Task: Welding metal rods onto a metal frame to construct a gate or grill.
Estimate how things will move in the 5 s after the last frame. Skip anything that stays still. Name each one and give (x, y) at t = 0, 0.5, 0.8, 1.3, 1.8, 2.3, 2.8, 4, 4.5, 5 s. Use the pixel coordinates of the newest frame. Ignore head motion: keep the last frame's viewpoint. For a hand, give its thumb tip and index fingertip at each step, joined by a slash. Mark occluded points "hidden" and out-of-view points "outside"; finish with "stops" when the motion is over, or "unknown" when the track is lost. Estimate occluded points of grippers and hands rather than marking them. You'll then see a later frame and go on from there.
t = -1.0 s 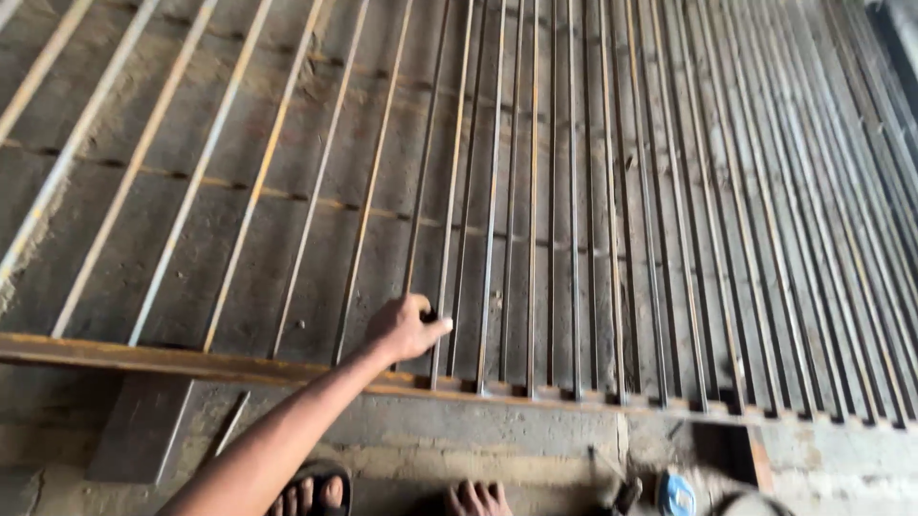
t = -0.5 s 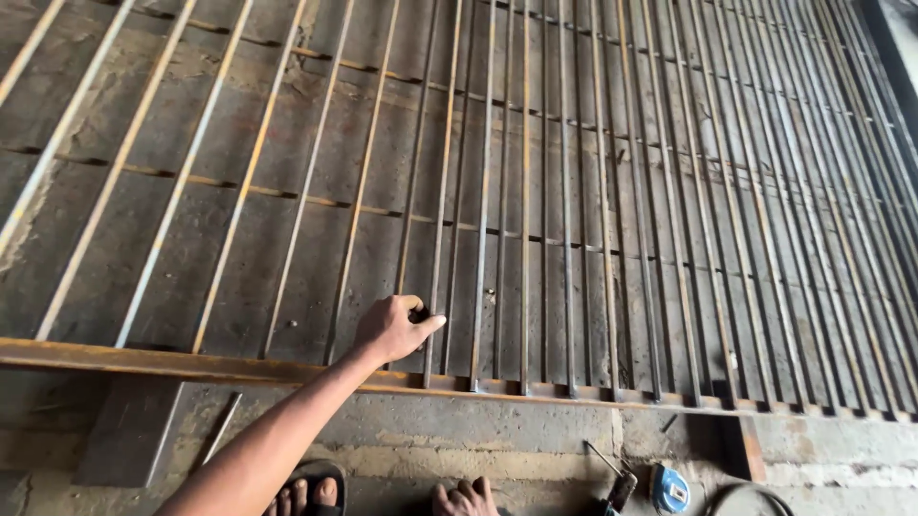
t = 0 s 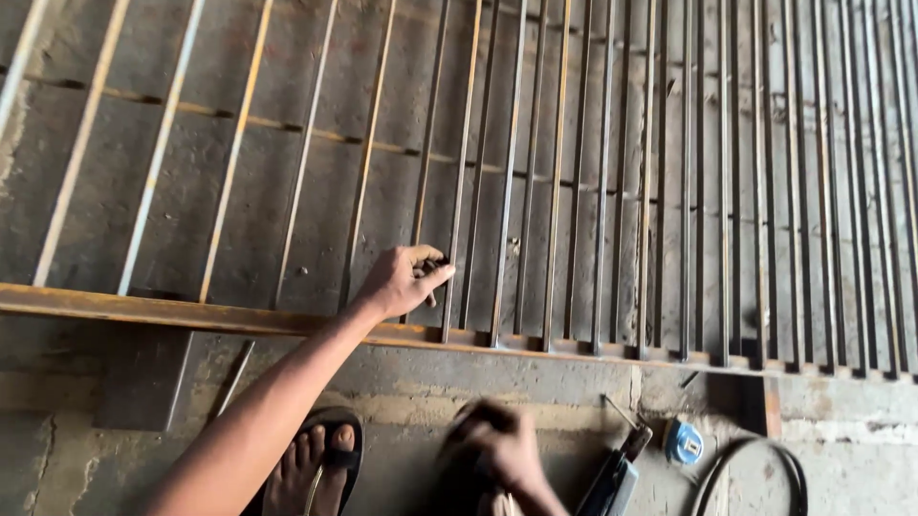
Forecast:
blue welding electrode holder: (617, 476) (617, 476) (617, 476) (617, 476) (617, 476) (617, 476) (617, 476) (617, 476) (617, 476) (598, 476)
small flat metal spacer: (465, 416) (474, 322) (460, 324) (455, 332) (460, 328) (461, 334) (473, 353) (454, 396) (388, 498) (388, 498)
left hand: (453, 271)/(447, 270) (456, 293)/(442, 285) (448, 295)/(440, 293) (450, 295)/(442, 288) (448, 291)/(441, 287) (448, 297)/(441, 291) (454, 313)/(441, 295) (448, 309)/(439, 292) (444, 300)/(439, 293) (441, 301)/(433, 307)
right hand: (470, 430)/(462, 423) (490, 332)/(475, 316) (484, 335)/(467, 321) (477, 338)/(463, 328) (476, 337)/(475, 330) (484, 339)/(476, 331) (491, 369)/(484, 356) (473, 407)/(472, 397) outside outside/(605, 514)

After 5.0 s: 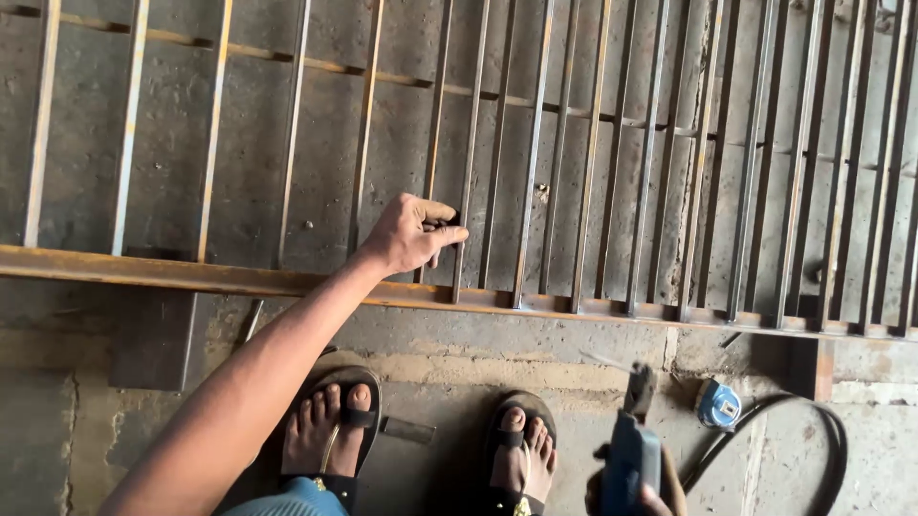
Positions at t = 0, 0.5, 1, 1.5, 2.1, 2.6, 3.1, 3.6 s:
blue welding electrode holder: (631, 447) (549, 371) (544, 366) (539, 362) (538, 356) stops
right hand: (613, 500)/(632, 451) (533, 407)/(567, 347) (527, 406)/(559, 344) (520, 411)/(554, 346) (515, 407)/(549, 340) stops

